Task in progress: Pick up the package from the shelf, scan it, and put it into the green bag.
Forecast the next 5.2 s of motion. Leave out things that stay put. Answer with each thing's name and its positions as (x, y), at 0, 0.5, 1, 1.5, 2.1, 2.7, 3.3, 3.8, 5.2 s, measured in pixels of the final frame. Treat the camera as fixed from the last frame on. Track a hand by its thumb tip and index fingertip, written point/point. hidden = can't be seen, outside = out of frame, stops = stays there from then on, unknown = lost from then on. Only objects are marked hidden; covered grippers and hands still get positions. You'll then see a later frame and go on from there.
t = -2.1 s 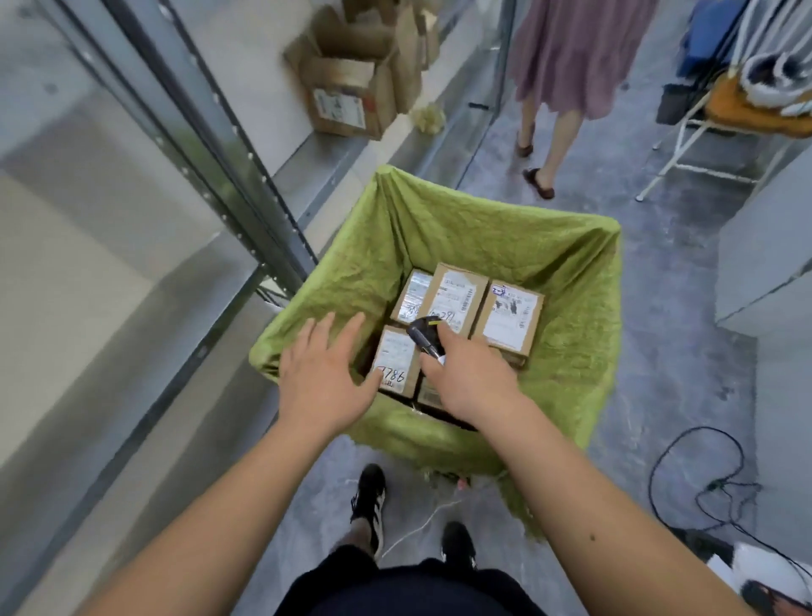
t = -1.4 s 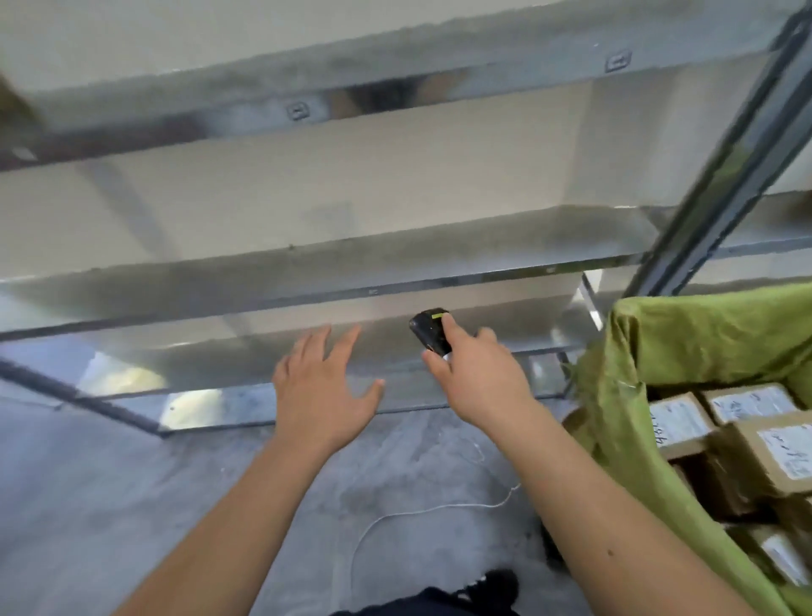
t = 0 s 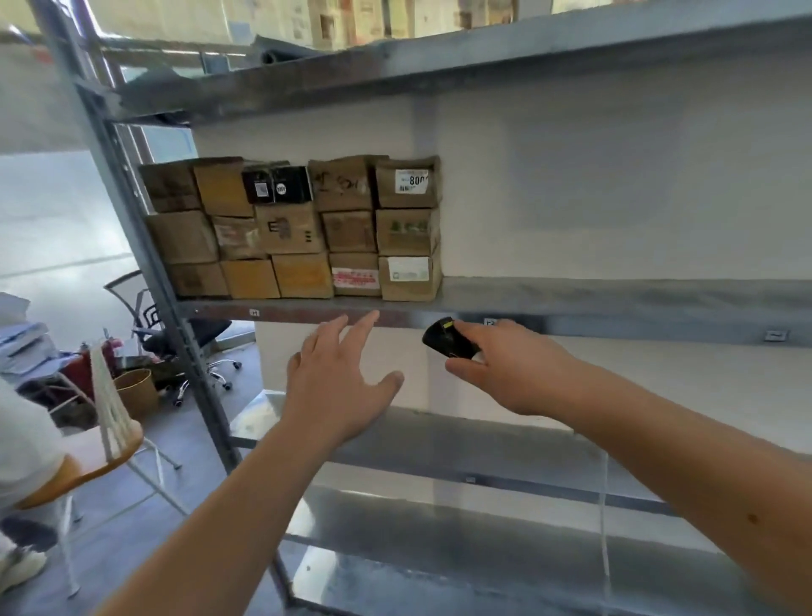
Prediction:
black handheld barcode scanner: (448, 338) (435, 224) (459, 173) (457, 177) (548, 232) (585, 314) (548, 307) (545, 334) outside
small cardboard box with red-edged white label and 800 sticker: (409, 183) (409, 183) (410, 175) (408, 177) (489, 211) (530, 288) (514, 243) (524, 250) outside
left hand: (398, 368)/(370, 305) (403, 229)/(388, 174) (411, 171)/(397, 136) (413, 176)/(398, 147) (473, 197)/(460, 185) (538, 302)/(513, 237) (526, 279)/(506, 198) (532, 286)/(525, 208) outside
right hand: (447, 355)/(451, 333) (428, 235)/(440, 228) (450, 181)/(466, 182) (450, 187)/(467, 187) (539, 245)/(552, 251) (577, 324)/(586, 329) (540, 311)/(549, 315) (534, 337)/(558, 345) outside

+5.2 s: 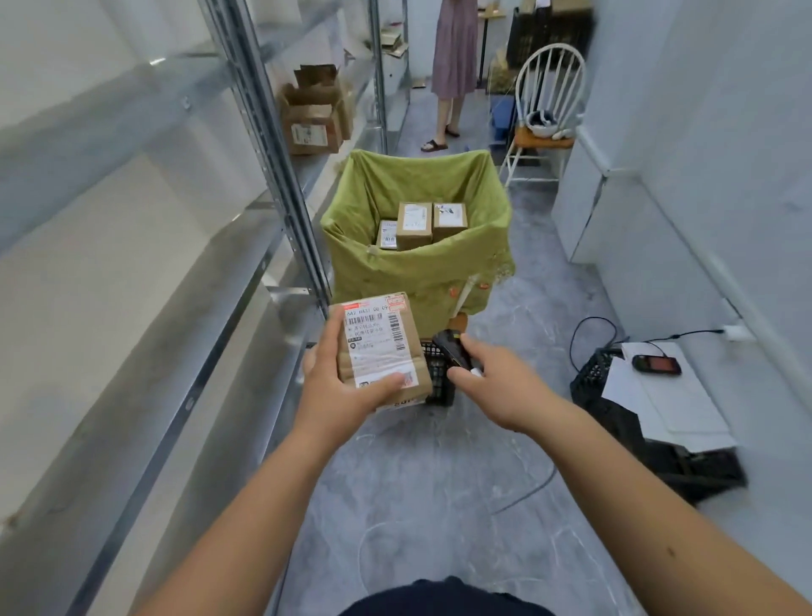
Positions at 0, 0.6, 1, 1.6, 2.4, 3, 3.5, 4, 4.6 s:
black handheld barcode scanner: (452, 349) (421, 270) (409, 219) (410, 182) (408, 196) (405, 197) (391, 197) (327, 229) (233, 516)
small cardboard box with red-edged white label and 800 sticker: (381, 348) (373, 267) (367, 206) (377, 196) (383, 224) (381, 208) (383, 210) (383, 210) hidden
left hand: (401, 383)/(344, 302) (381, 275)/(349, 224) (368, 205)/(348, 163) (384, 188)/(362, 164) (385, 220)/(375, 201) (387, 207)/(377, 193) (370, 201)/(347, 182) (325, 254)/(279, 243) (283, 596)/outside
right hand: (453, 366)/(457, 337) (416, 278)/(434, 257) (400, 222)/(423, 211) (404, 181)/(415, 186) (400, 193)/(416, 197) (397, 196)/(412, 199) (391, 197)/(394, 195) (334, 230)/(323, 222) (264, 517)/(202, 496)

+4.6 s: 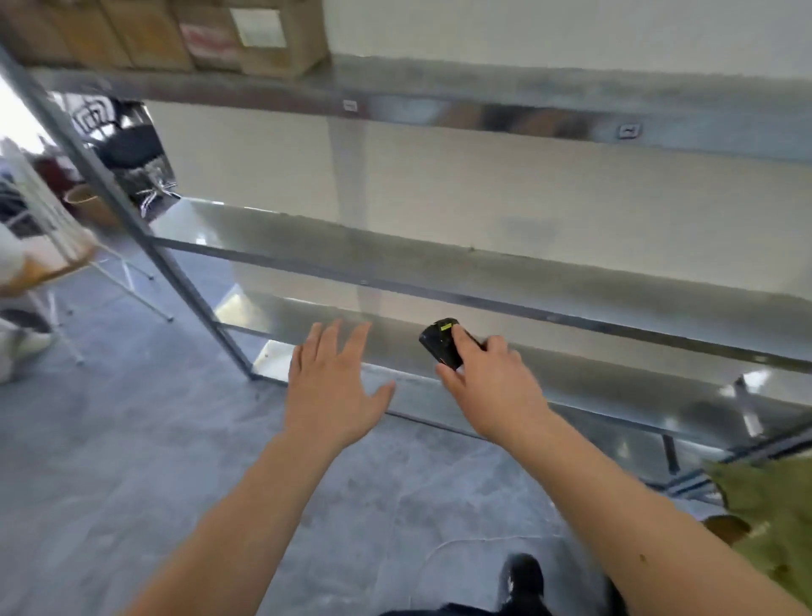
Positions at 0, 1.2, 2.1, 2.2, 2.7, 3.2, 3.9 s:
black handheld barcode scanner: (443, 342) (270, 34) outside outside outside (445, 44) (460, 33)
small cardboard box with green characters and cream label: hidden outside outside outside outside (371, 16) (405, 1)
left hand: (392, 377)/(361, 314) (236, 70)/outside outside outside outside (376, 16)/outside (411, 35)/outside
right hand: (439, 361)/(458, 321) (268, 52)/(277, 7) outside outside outside (433, 57)/(452, 63) (450, 43)/(460, 62)

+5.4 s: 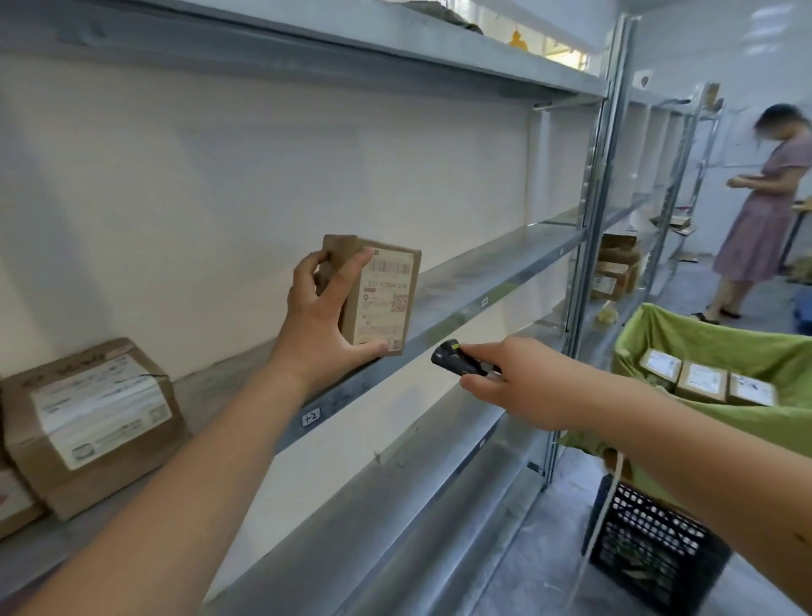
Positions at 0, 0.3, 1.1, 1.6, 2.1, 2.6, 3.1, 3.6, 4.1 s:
black handheld barcode scanner: (458, 359) (563, 360) (763, 406) (762, 383) (802, 371) outside outside outside (763, 375)
small cardboard box with green characters and cream label: (373, 295) (507, 306) (728, 372) (718, 341) (754, 384) (757, 415) (760, 413) stops
left hand: (390, 350)/(369, 253) (520, 363)/(487, 262) (736, 404)/(697, 341) (724, 358)/(699, 324) (760, 389)/(737, 375) (761, 429)/(736, 399) (768, 430)/(741, 398) (759, 403)/(732, 382) (719, 396)/(679, 375)
right hand: (465, 374)/(465, 364) (569, 377)/(561, 366) (763, 412)/(774, 396) (759, 383)/(778, 383) (798, 372)/(799, 380) outside outside outside (766, 377)/(759, 369)

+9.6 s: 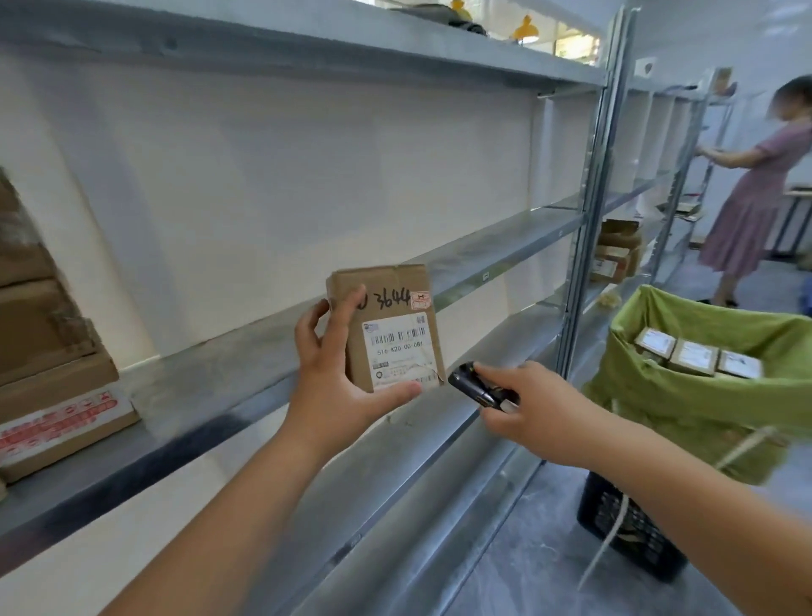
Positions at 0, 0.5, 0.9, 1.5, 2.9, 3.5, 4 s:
black handheld barcode scanner: (477, 386) (614, 410) (714, 397) (750, 371) (743, 358) (741, 369) (740, 366)
small cardboard box with handwritten 3644: (387, 330) (613, 359) (718, 335) (715, 310) (707, 348) (699, 361) (710, 348)
left hand: (418, 398)/(365, 293) (596, 439)/(543, 350) (696, 402)/(646, 332) (711, 355)/(679, 313) (702, 374)/(659, 369) (691, 388)/(664, 377) (702, 380)/(678, 370)
right hand: (483, 407)/(462, 371) (616, 429)/(610, 393) (717, 409)/(716, 383) (746, 373)/(756, 363) (741, 356)/(749, 357) (740, 367)/(748, 368) (739, 365)/(747, 365)

